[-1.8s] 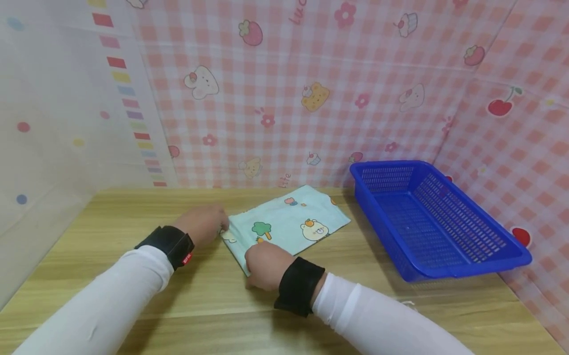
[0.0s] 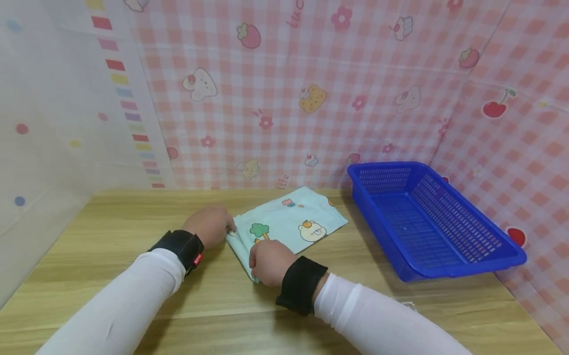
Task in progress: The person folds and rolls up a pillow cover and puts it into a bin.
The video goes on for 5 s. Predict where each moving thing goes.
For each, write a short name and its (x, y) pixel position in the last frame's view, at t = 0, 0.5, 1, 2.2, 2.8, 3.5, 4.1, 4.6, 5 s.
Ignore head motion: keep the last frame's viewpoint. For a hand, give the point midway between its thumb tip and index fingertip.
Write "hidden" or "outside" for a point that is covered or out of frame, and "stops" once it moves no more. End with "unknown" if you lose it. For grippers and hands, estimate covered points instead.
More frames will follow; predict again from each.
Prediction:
right hand: (253, 268) (247, 271) (253, 265) (256, 268) (259, 265) (265, 263) (272, 260) (264, 264) (266, 262)

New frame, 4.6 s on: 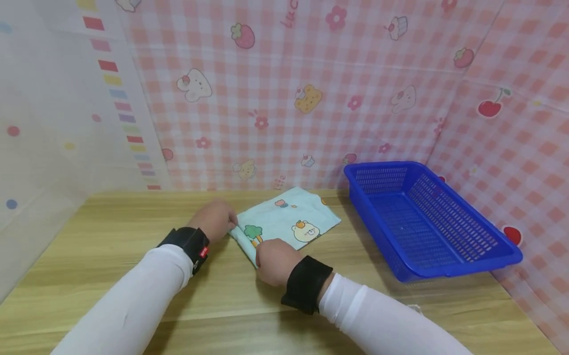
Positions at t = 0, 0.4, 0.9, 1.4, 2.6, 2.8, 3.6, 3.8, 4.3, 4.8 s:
light blue cartoon-print pillow cover: (281, 224) (280, 224) (278, 223) (271, 221) (267, 235) stops
left hand: (235, 224) (231, 229) (232, 229) (228, 241) (235, 270) (236, 268) (237, 267) (238, 266) (237, 266) (238, 259)
right hand: (260, 265) (263, 263) (268, 261) (270, 261) (301, 268) (301, 267) (302, 260) (301, 260) (298, 266) (299, 261)

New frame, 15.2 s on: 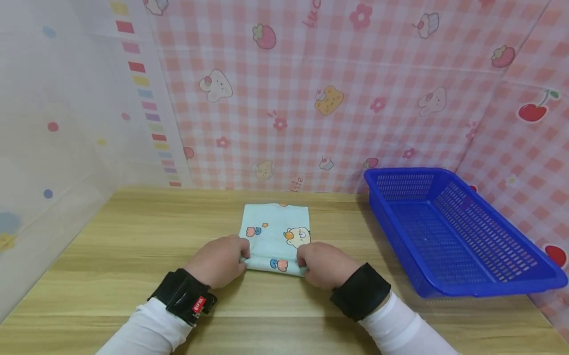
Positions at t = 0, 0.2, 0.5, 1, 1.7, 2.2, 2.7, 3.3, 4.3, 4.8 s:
left hand: (248, 259) (248, 256) (248, 256) (249, 254) (248, 261) (248, 259) (254, 259) (256, 259) (260, 250) (258, 257)
right hand: (302, 267) (302, 264) (301, 262) (302, 261) (302, 260) (299, 265) (295, 263) (292, 262) (295, 256) (292, 254)

